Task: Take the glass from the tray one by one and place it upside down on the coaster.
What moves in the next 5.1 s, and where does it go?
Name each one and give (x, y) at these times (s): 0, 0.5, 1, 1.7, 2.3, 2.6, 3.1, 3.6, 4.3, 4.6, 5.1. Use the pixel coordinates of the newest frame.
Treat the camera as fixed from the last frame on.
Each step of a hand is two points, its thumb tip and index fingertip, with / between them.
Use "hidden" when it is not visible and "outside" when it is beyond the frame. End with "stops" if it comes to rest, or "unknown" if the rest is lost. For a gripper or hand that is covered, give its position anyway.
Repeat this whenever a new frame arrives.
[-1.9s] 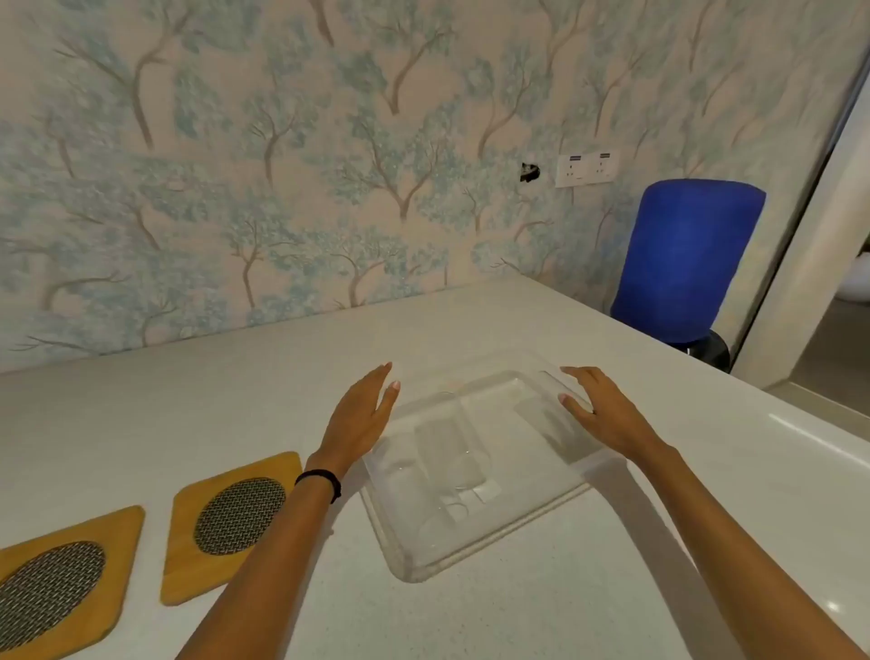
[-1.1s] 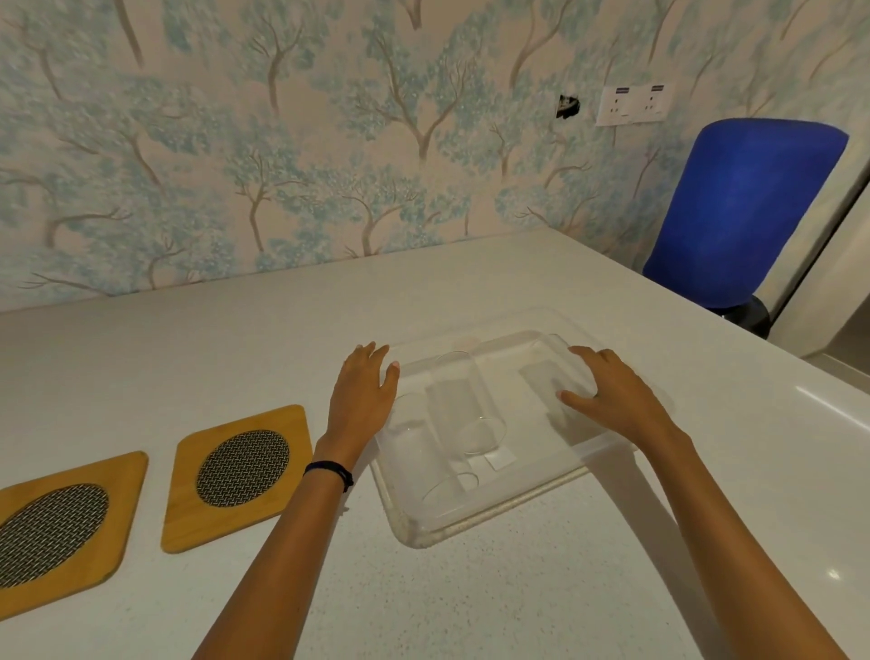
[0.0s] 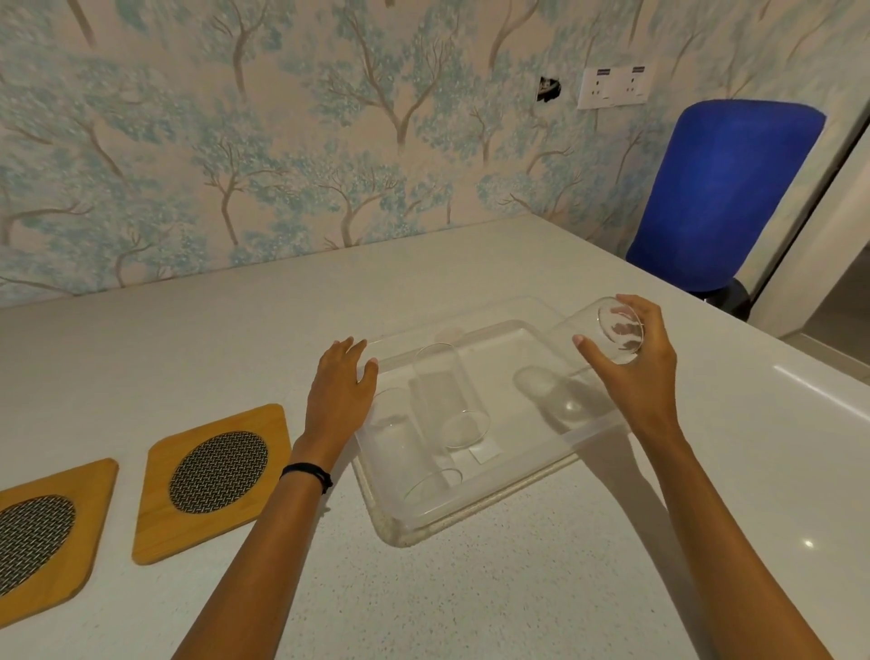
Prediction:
clear drinking glass: (595, 331) (575, 354) (588, 361) stops
clear drinking glass: (450, 400) (450, 400) (450, 400) (450, 400) (450, 400) (447, 391) (467, 348) (550, 337) (532, 379) stops
right hand: (575, 338)/(619, 295) (557, 350)/(578, 312) (571, 349)/(589, 318) (479, 369)/(481, 343) (448, 407)/(479, 368) (445, 412)/(478, 369) (468, 371)/(495, 330) (520, 345)/(556, 301) (511, 360)/(525, 328) (508, 361)/(519, 333) (440, 380)/(432, 361)

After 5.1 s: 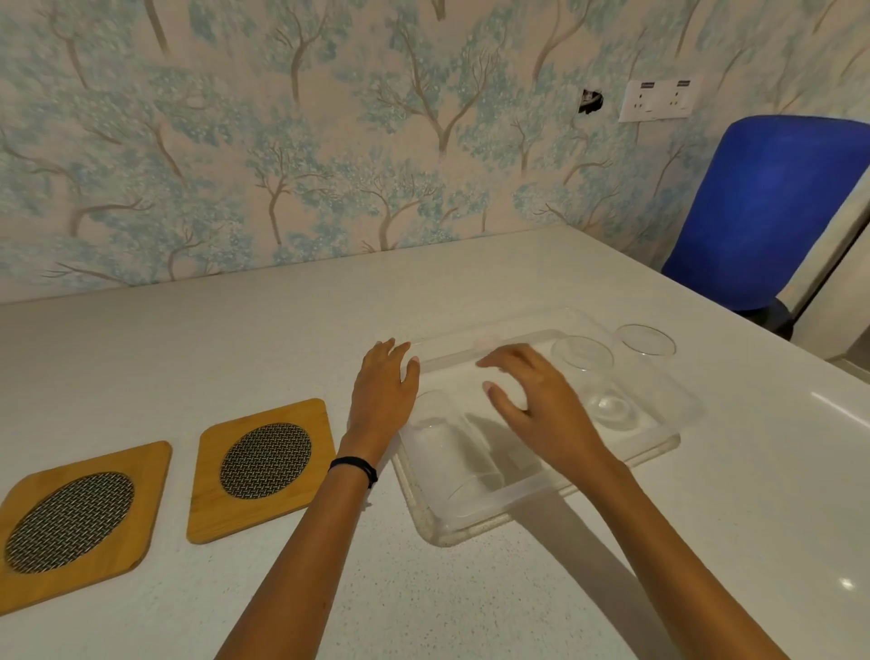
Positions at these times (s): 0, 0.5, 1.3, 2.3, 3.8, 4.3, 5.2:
clear drinking glass: (453, 455) (456, 457) (486, 414) (479, 409) (490, 400) (395, 359) (243, 422)
left hand: (411, 358)/(404, 339) (412, 358)/(406, 340) (411, 357)/(404, 339) (411, 357)/(405, 340) (237, 476)/(234, 438) (227, 484)/(223, 455) (226, 481)/(225, 450)
right hand: (486, 384)/(478, 365) (408, 422)/(428, 392) (463, 381)/(482, 347) (462, 409)/(478, 353) (468, 399)/(489, 349) (373, 351)/(398, 297) (211, 423)/(224, 361)

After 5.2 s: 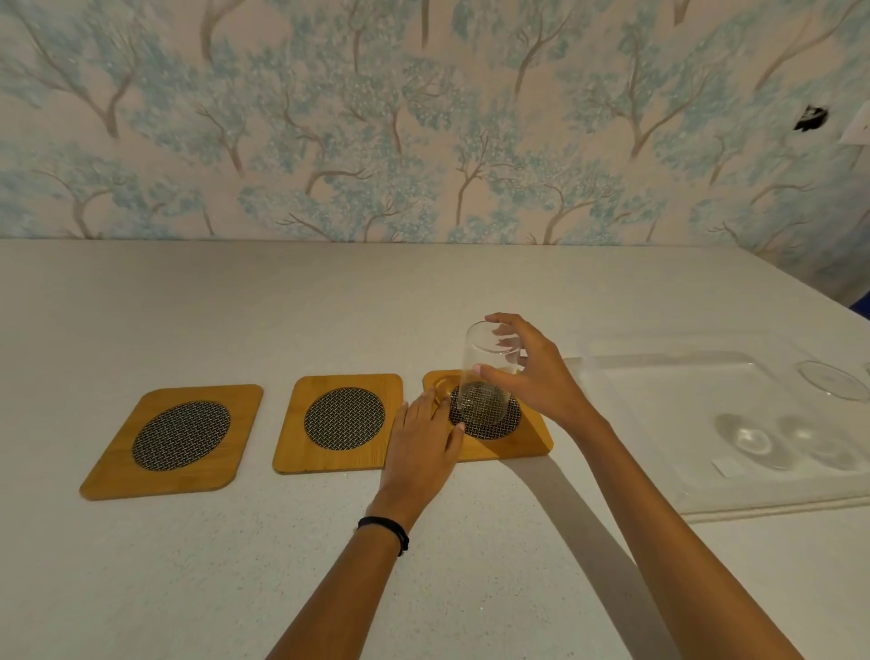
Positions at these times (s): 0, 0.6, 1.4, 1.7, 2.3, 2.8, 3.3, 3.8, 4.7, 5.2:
clear drinking glass: (792, 412) (792, 412) (792, 412) (794, 411) (793, 414) (799, 400) (747, 385) (607, 384) (379, 386) (337, 384)
left hand: (458, 419)/(451, 394) (461, 420)/(454, 412) (663, 425)/(649, 384) (680, 436)/(664, 397) (670, 436)/(653, 402) (666, 447)/(656, 407) (603, 461)/(596, 418) (479, 463)/(481, 431) (307, 451)/(300, 417) (310, 454)/(302, 419)
right hand: (474, 368)/(486, 319) (546, 357)/(551, 317) (788, 372)/(788, 345) (792, 380)/(810, 356) (787, 386)/(811, 356) (788, 378)/(816, 345) (744, 358)/(773, 319) (599, 356)/(622, 308) (349, 369)/(366, 323) (302, 369)/(317, 324)

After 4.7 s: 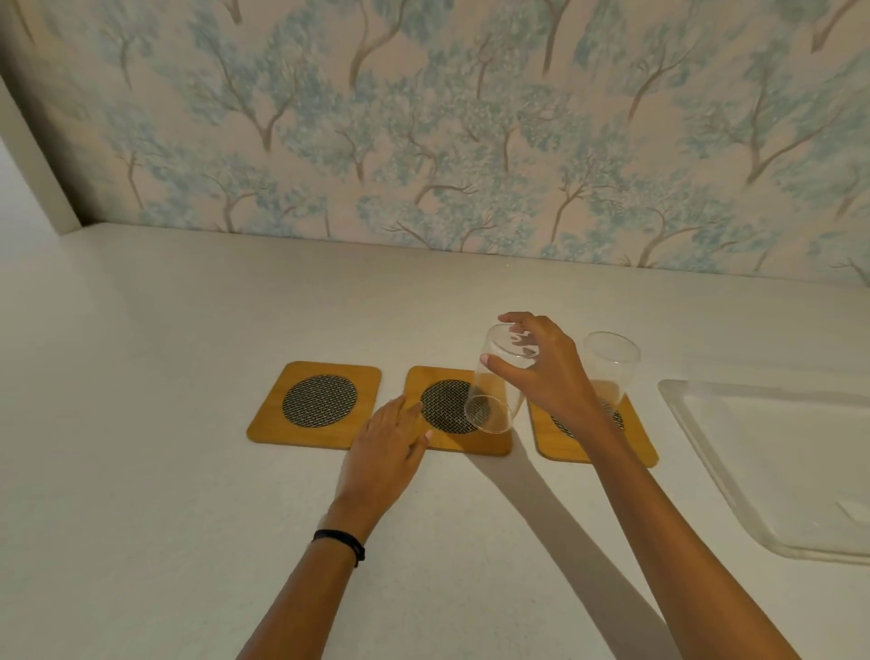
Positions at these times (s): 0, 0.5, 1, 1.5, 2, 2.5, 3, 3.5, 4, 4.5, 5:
clear drinking glass: outside outside outside outside outside outside outside outside outside outside (773, 394)
clear drinking glass: (500, 378) (457, 373) stops
left hand: (427, 429)/(419, 399) (427, 432)/(419, 401) (428, 432)/(421, 404) (456, 418)/(457, 404) (617, 455)/(621, 438) (772, 477)/(771, 433) (805, 455)/(772, 412) (781, 452)/(758, 410) (788, 458)/(769, 419) (746, 463)/(734, 422) (635, 458)/(630, 425)
right hand: (481, 358)/(497, 319) (434, 355)/(448, 317) (431, 355)/(442, 319) (486, 337)/(481, 308) (623, 367)/(606, 357) (846, 404)/(825, 392) outside outside outside outside (778, 377)/(797, 332)

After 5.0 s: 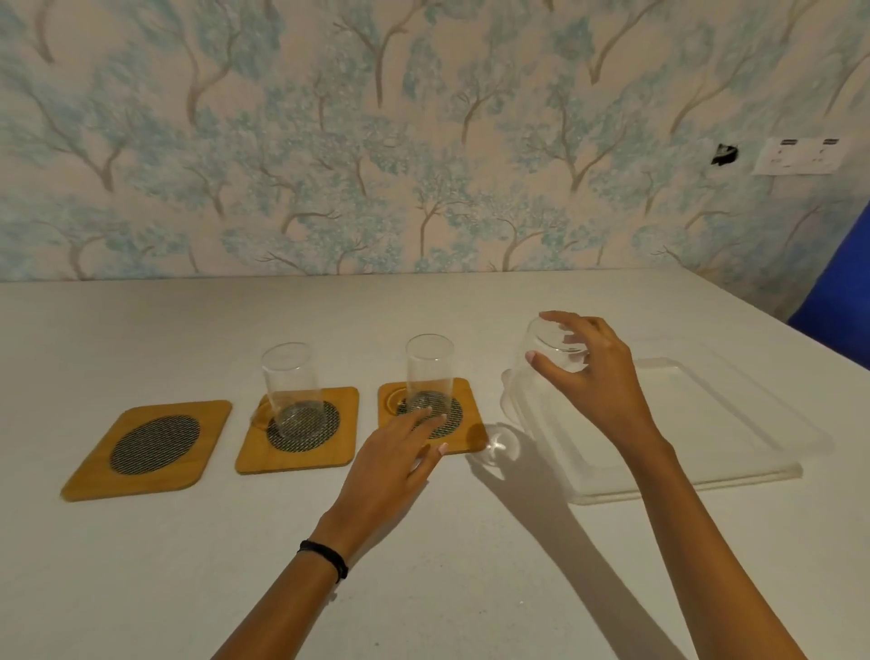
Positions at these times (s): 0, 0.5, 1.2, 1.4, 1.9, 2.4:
clear drinking glass: (542, 367) (401, 386) (230, 409) (185, 411) (111, 407) (122, 408)
left hand: (443, 443)/(445, 414) (310, 453)/(319, 424) (96, 464)/(99, 433) (89, 472)/(81, 439) (92, 481)/(84, 454) (87, 480)/(82, 447)
right hand: (530, 353)/(541, 313) (388, 366)/(396, 325) (219, 396)/(226, 348) (171, 398)/(181, 351) (85, 394)/(106, 351) (92, 402)/(109, 357)

